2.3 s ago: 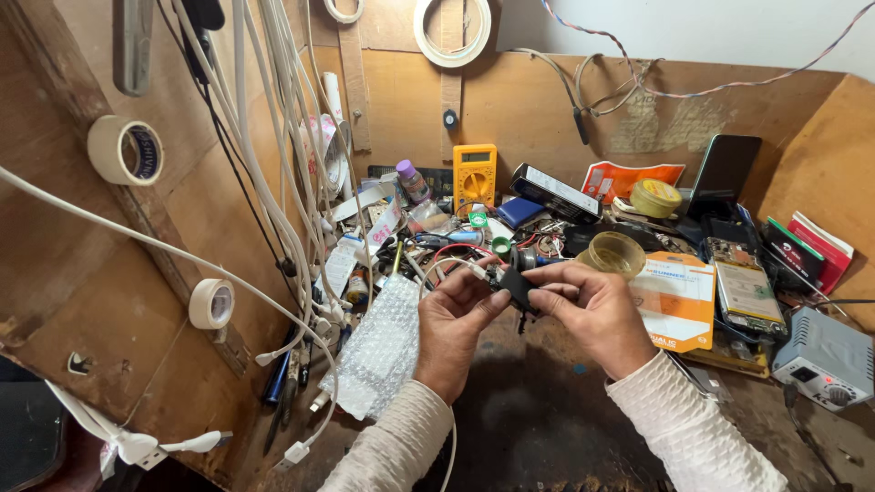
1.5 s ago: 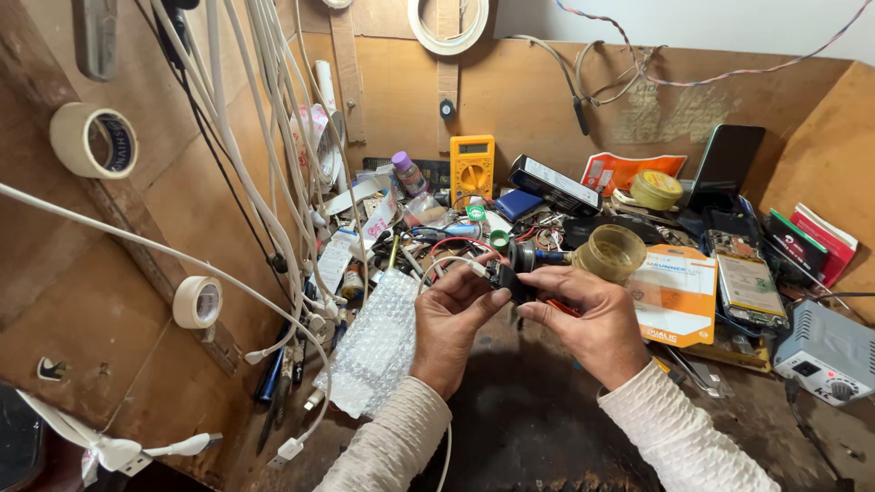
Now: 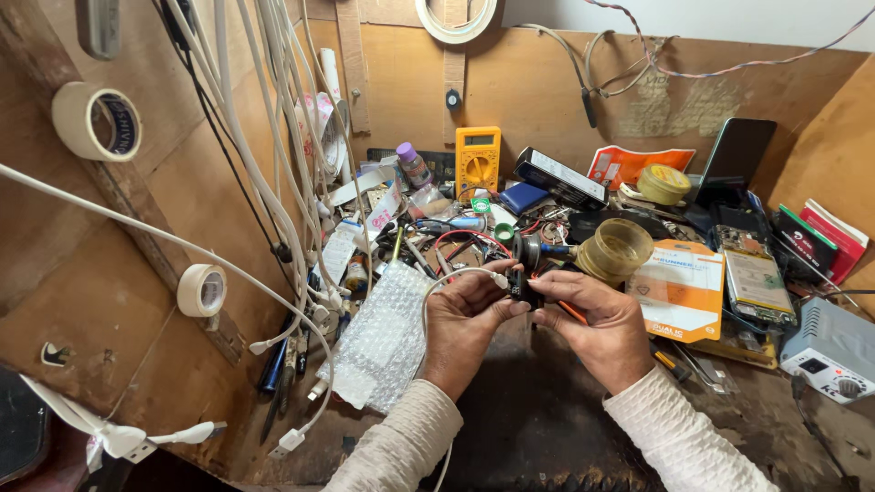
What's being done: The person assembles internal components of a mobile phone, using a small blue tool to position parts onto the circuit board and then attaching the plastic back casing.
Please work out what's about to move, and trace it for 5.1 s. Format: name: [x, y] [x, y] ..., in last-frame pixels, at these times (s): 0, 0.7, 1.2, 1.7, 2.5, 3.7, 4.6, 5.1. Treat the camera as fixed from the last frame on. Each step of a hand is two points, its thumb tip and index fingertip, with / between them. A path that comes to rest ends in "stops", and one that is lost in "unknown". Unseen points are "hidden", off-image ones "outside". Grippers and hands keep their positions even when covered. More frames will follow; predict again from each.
phone circuit board with small screen: [514, 282] [516, 283] [523, 292] [532, 295] [536, 296] stops
white charging cable: [427, 301] [428, 298] [432, 295] [435, 296] [445, 293] [448, 297] stops
left hand: [522, 304]/[514, 262] [519, 302]/[515, 264] [525, 297]/[520, 266] [533, 297]/[522, 264] [545, 300]/[525, 268] [550, 303]/[527, 275] [551, 303]/[531, 286] [551, 304]/[532, 283]
right hand: [536, 317]/[534, 283] [534, 321]/[531, 290] [537, 317]/[535, 286] [544, 315]/[542, 288] [556, 313]/[550, 291] stops

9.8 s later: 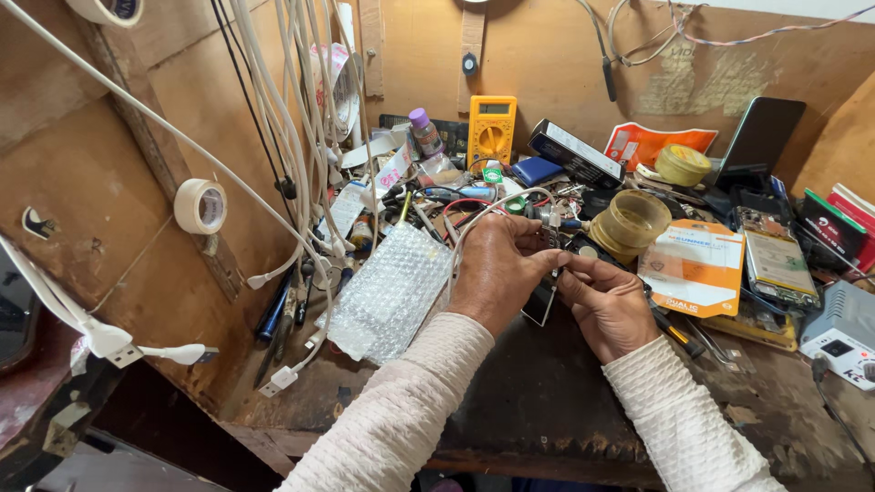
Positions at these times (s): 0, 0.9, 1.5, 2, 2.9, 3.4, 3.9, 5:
white charging cable: [458, 241] [458, 241] [459, 242] [458, 245] [456, 248] [457, 246] [459, 245] [455, 206]
left hand: [562, 257]/[540, 233] [563, 258]/[545, 236] [566, 258]/[546, 236] [564, 259]/[543, 233] [567, 261]/[542, 233] [568, 261]/[542, 233] [566, 261]/[553, 244] [539, 233]/[527, 219]
right hand: [569, 279]/[564, 259] [568, 281]/[563, 258] [568, 281]/[564, 258] [566, 283]/[564, 262] [568, 283]/[564, 264] [568, 284]/[563, 263] [567, 283]/[562, 261] [691, 262]/[719, 226]

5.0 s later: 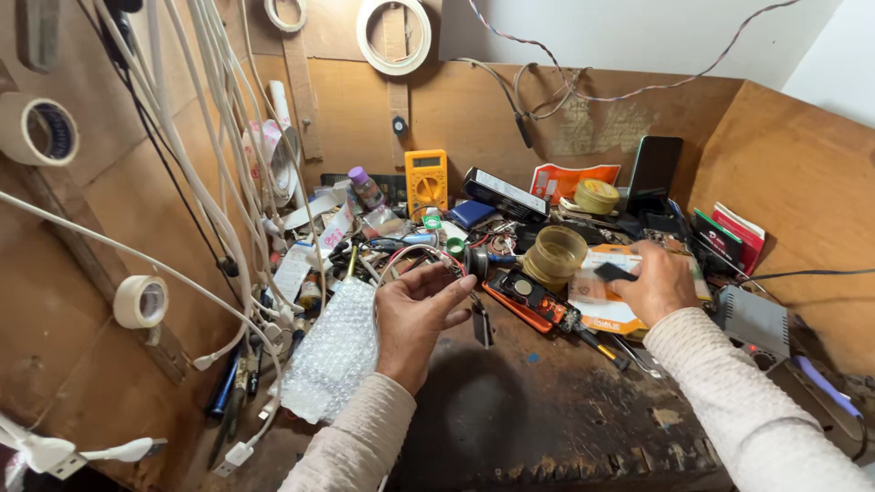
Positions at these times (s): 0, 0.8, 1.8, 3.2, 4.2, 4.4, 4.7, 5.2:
phone circuit board with small screen: [472, 298] [477, 312] [471, 316] [464, 330] [431, 333] stops
white charging cable: [391, 262] [397, 293] [404, 297] [407, 304] outside outside outside outside
left hand: [467, 280]/[459, 267] [446, 308]/[449, 283] [426, 289]/[427, 304] [407, 292]/[415, 305] outside outside [77, 344]/outside [53, 325]/outside
right hand: [612, 286]/[630, 252] [477, 303]/[476, 308] [457, 315]/[459, 314] [454, 310]/[461, 292] [83, 468]/[113, 450] outside/[40, 464] outside/[38, 430] [5, 423]/[56, 410]

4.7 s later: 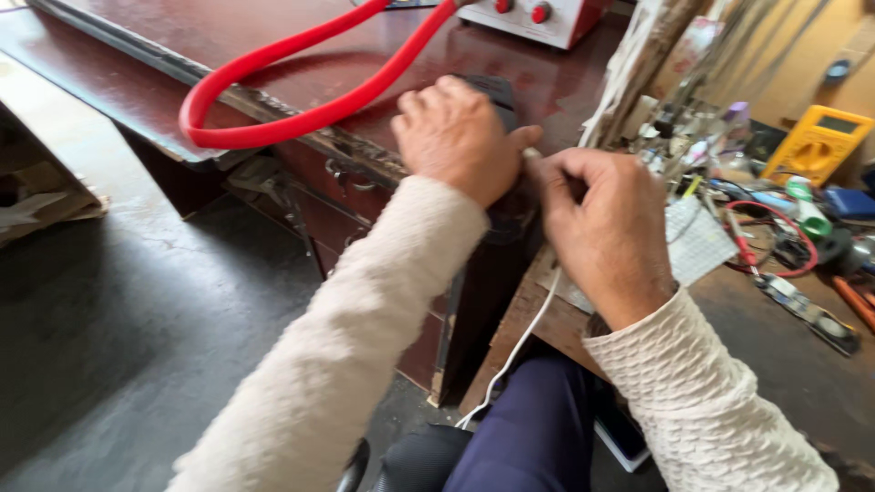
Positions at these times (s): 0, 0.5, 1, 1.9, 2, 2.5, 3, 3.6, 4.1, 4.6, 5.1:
white charging cable: [517, 347] [511, 331] [571, 378] [754, 403] [745, 407] [733, 412] [713, 417] [750, 450] [664, 411] [526, 347] [467, 278]
black smartphone in brown case: [492, 98] [483, 129] [465, 188] [796, 201] [781, 207] [772, 219] [793, 215] [837, 272] [749, 343] [513, 125] [479, 103]
left hand: [536, 132]/[444, 92] [522, 111]/[488, 74] [473, 210]/[440, 194] [779, 144]/[840, 170] [764, 156]/[823, 182] [763, 173]/[810, 198] [812, 179]/[831, 195] [776, 177]/outside [658, 206]/[795, 250] outside/[510, 47] [447, 36]/[454, 60]
right hand: [530, 158]/[543, 172] [551, 153]/[559, 165] [686, 224]/[656, 234] outside outside [841, 279]/[842, 278] [829, 286]/[823, 289] outside outside/[798, 372] [624, 162]/[566, 137] [538, 115]/[501, 109]

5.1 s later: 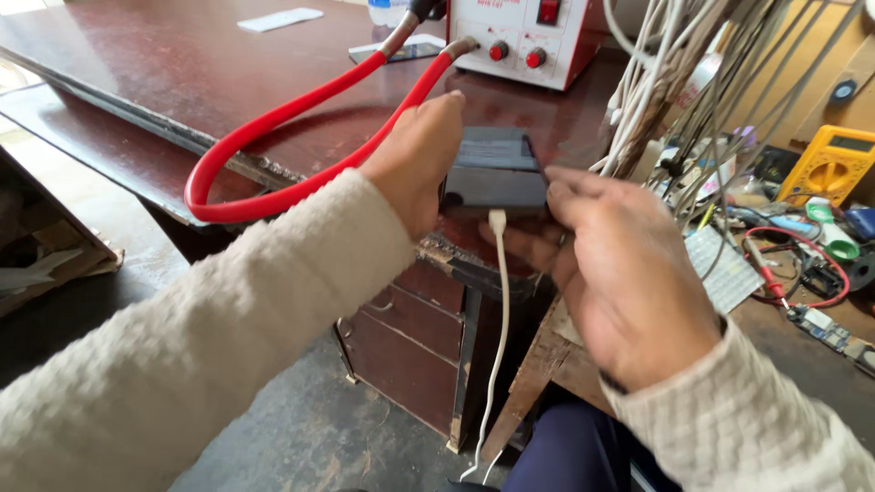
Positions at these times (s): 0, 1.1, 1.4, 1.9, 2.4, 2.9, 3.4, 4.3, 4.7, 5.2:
phone circuit board with small screen: [837, 338] [837, 338] [837, 338] [837, 338] [837, 338] outside outside outside outside [867, 317]
white charging cable: [499, 348] [474, 362] [474, 362] [474, 362] hidden hidden hidden hidden hidden hidden
black smartphone in brown case: [494, 169] [487, 180] [539, 158] [539, 158] hidden hidden hidden hidden hidden hidden
left hand: [453, 105]/[460, 124] [461, 196]/[462, 181] [574, 282]/[586, 215] outside [826, 286]/[843, 281] [837, 316]/outside [851, 338]/[870, 274] [831, 345]/[837, 275] [830, 348]/[828, 281] [822, 367]/[813, 291]
right hand: [558, 183]/[518, 177] [511, 176]/[516, 182] [636, 252]/[652, 171] outside [851, 292]/[828, 278] outside outside outside outside outside

